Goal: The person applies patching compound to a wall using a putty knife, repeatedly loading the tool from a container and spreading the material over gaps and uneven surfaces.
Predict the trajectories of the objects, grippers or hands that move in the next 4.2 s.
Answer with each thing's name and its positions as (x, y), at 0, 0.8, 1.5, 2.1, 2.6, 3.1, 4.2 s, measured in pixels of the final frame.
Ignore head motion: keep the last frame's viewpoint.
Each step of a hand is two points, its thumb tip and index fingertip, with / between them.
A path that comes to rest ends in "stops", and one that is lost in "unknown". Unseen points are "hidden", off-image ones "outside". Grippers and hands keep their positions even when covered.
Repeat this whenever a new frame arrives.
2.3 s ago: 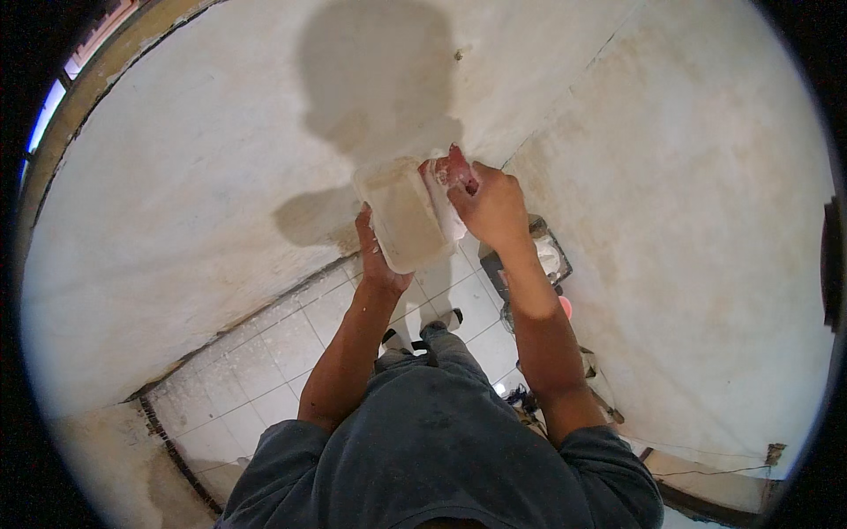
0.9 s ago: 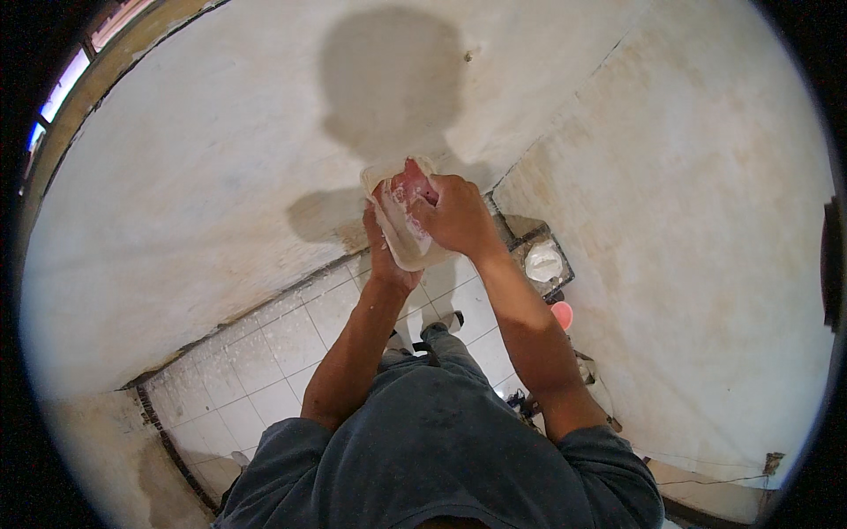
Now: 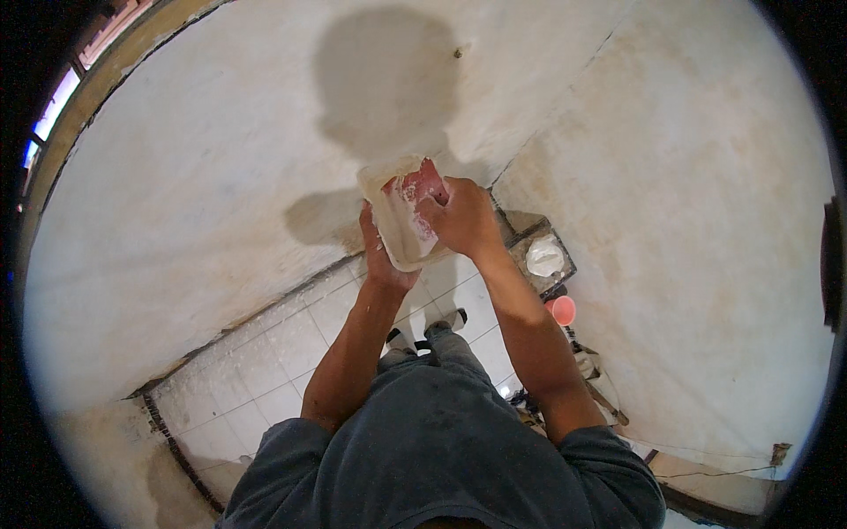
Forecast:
translucent plastic tub of putty: hidden (404, 216) (410, 217) (409, 210) (405, 202) (436, 184) (498, 174)
red plastic putty knife: (414, 204) (416, 199) (413, 196) (450, 193) (416, 191) (433, 182) (533, 180)
right hand: (430, 199)/(440, 195) (421, 197)/(430, 195) (428, 198)/(437, 195) (461, 192)/(472, 196) (421, 214)/(429, 205) (443, 201)/(453, 192) (543, 184)/(541, 181)

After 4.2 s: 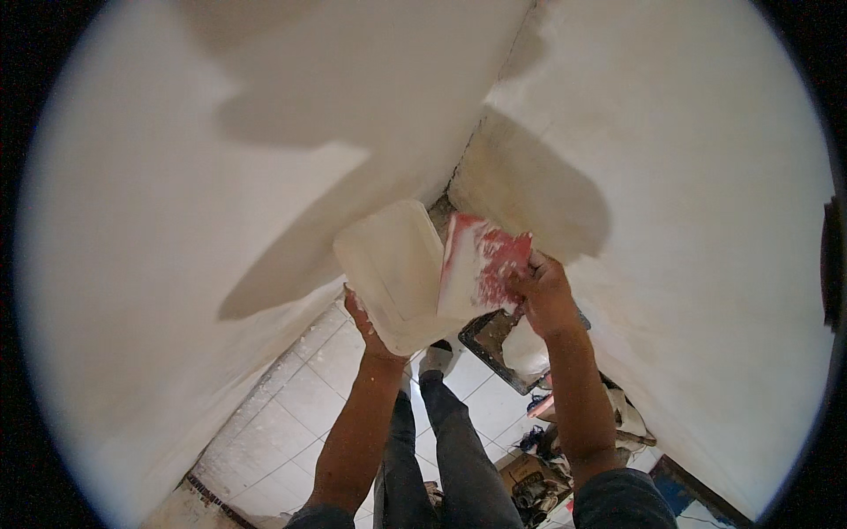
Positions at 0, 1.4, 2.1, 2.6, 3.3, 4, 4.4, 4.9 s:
translucent plastic tub of putty: (398, 275) (375, 323) (366, 327) (368, 319) (392, 295) (402, 281) (408, 272) (426, 281)
red plastic putty knife: (482, 264) (466, 147) (463, 153) (419, 187) (420, 286) (440, 260) (436, 269) (453, 279)
left hand: (342, 290)/(378, 256) (335, 331)/(359, 307) (324, 330)/(350, 311) (328, 323)/(356, 305) (358, 296)/(387, 277) unknown
right hand: (505, 272)/(503, 257) (460, 172)/(469, 165) (446, 186)/(452, 190) (419, 209)/(429, 210) (432, 291)/(442, 283) (451, 262)/(466, 259) (451, 272)/(462, 269) (465, 284)/(470, 278)

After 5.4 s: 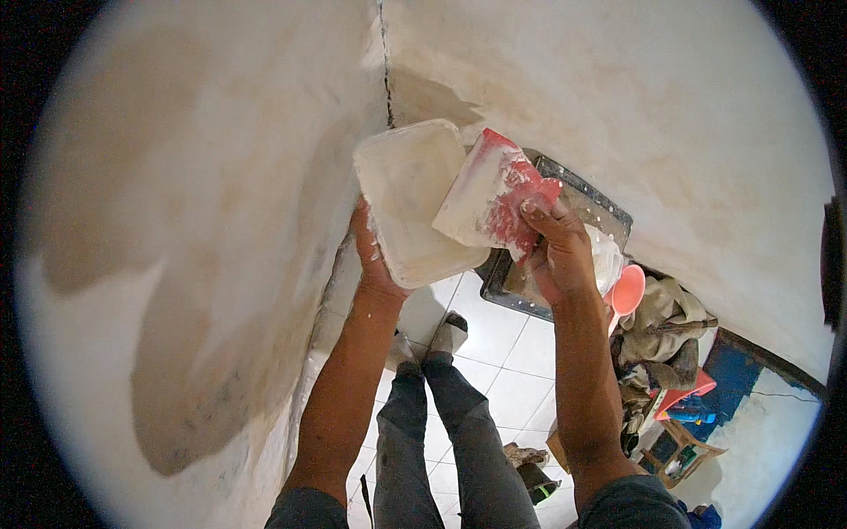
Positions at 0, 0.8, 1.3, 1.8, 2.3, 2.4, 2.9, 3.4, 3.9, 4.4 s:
translucent plastic tub of putty: (416, 202) (383, 262) (371, 266) (372, 267) (393, 238) (402, 228) (433, 182) (459, 176) (448, 172) (404, 178)
red plastic putty knife: (492, 196) (453, 91) (451, 119) (470, 101) (480, 86) (502, 95) (496, 185) (483, 174) (497, 160) (514, 148)
left hand: (356, 199)/(406, 169) (329, 265)/(357, 244) (322, 271)/(348, 249) (336, 293)/(336, 258) (347, 240)/(371, 223) (355, 226)/(383, 211) (386, 164)/(436, 154) (415, 150)/(462, 152) (404, 147)/(452, 145) (342, 168)/(382, 153)
right hand: (527, 203)/(518, 191) (474, 106)/(470, 99) (465, 124)/(462, 120) (497, 115)/(492, 109) (507, 108)/(502, 101) (530, 114)/(522, 103) (529, 183)/(522, 186) (507, 165)/(506, 168) (534, 165)/(524, 156) (533, 173)/(526, 167)

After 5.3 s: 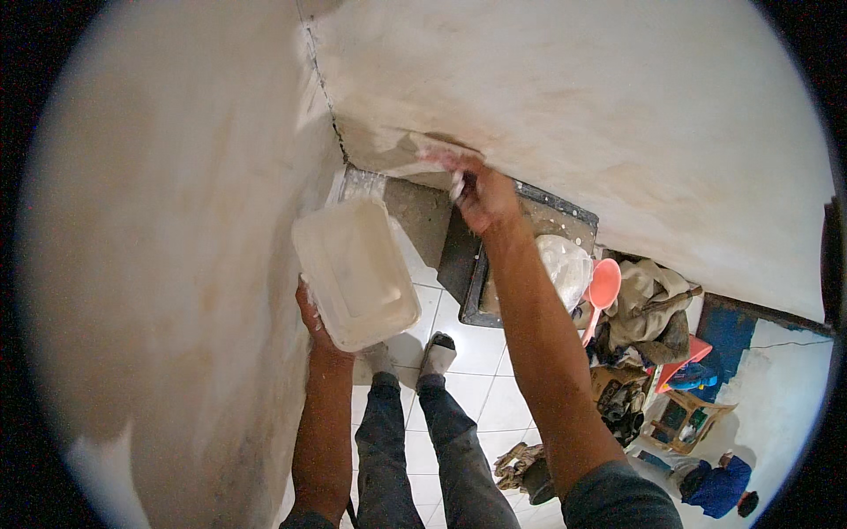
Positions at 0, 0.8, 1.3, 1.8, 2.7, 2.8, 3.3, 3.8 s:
translucent plastic tub of putty: (355, 274) (360, 291) (372, 280) (400, 255) (414, 258) (418, 259) (411, 258) (375, 251)
red plastic putty knife: (443, 153) (586, 140) (602, 92) (475, 257) (448, 254) (438, 255) (418, 252) (435, 245)
left hand: (299, 284)/(329, 250) (299, 300)/(333, 269) (307, 284)/(344, 255) (340, 248)/(392, 222) (355, 252)/(406, 230) (360, 251)/(410, 233) (358, 248)/(409, 230) (317, 248)/(365, 223)
right hand: (472, 159)/(462, 155) (609, 158)/(593, 151) (644, 122)/(632, 117) (489, 284)/(492, 267) (467, 247)/(464, 240) (459, 246)/(456, 239) (443, 237)/(432, 242) (456, 231)/(448, 233)

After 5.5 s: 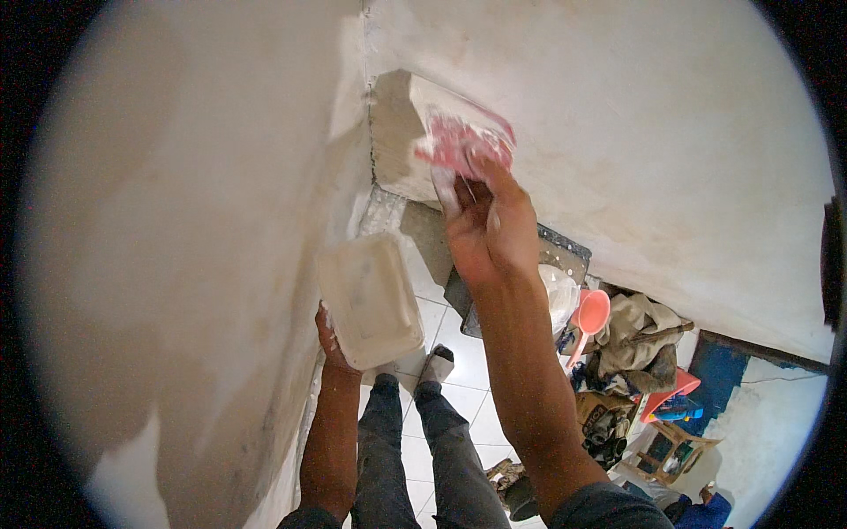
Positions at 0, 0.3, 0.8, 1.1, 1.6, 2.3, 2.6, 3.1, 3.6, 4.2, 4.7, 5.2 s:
translucent plastic tub of putty: (369, 300) (368, 303) (369, 309) (381, 311) (403, 306) (436, 288) (458, 290) (468, 287) (444, 269) (408, 275) (399, 294) (401, 302)
red plastic putty knife: (461, 130) (419, 178) (457, 159) (459, 155) (476, 194) (508, 305) (520, 297) (519, 276) (508, 259) (526, 188) (520, 186) (514, 190)
left hand: (316, 306)/(350, 280) (314, 308)/(347, 279) (315, 315)/(349, 285) (328, 314)/(360, 287) (351, 311)/(383, 286) (394, 283)/(431, 266) (413, 283)/(450, 269) (427, 278)/(458, 265) (394, 262)/(427, 242) (348, 276)/(379, 248) (340, 298)/(373, 268) (338, 307)/(373, 273)
right hand: (476, 154)/(470, 142) (424, 189)/(419, 183) (470, 188)/(463, 181) (474, 159)/(468, 154) (490, 203)/(485, 199) (532, 327)/(531, 311) (538, 303)/(539, 306) (543, 272)/(542, 270) (536, 267)/(523, 262) (539, 202)/(530, 189) (530, 187)/(526, 178) (519, 191)/(514, 183)

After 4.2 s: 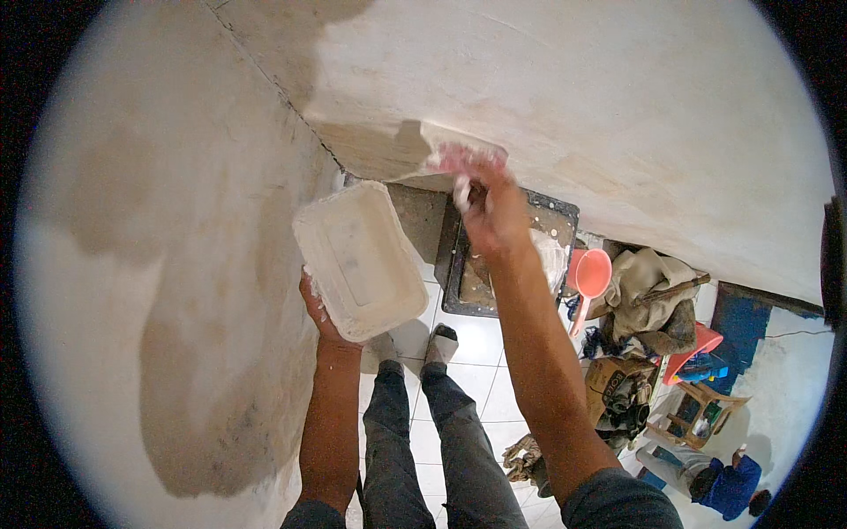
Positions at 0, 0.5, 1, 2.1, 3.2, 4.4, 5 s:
translucent plastic tub of putty: (360, 262) (355, 283) (355, 291) (354, 296) (351, 291) (367, 247) (327, 262)
red plastic putty knife: (462, 149) (458, 149) (455, 155) (465, 192) (424, 150) (424, 228) (428, 166)
left hand: (297, 273)/(330, 239) (296, 294)/(328, 260) (293, 304)/(327, 266) (295, 305)/(323, 275) (295, 303)/(328, 272) (308, 246)/(352, 219) (268, 282)/(296, 243)
right hand: (478, 162)/(469, 150) (469, 148)/(465, 139) (460, 155)/(454, 148) (467, 207)/(464, 198) (433, 175)/(427, 159) (459, 224)/(442, 220) (426, 188)/(424, 184)

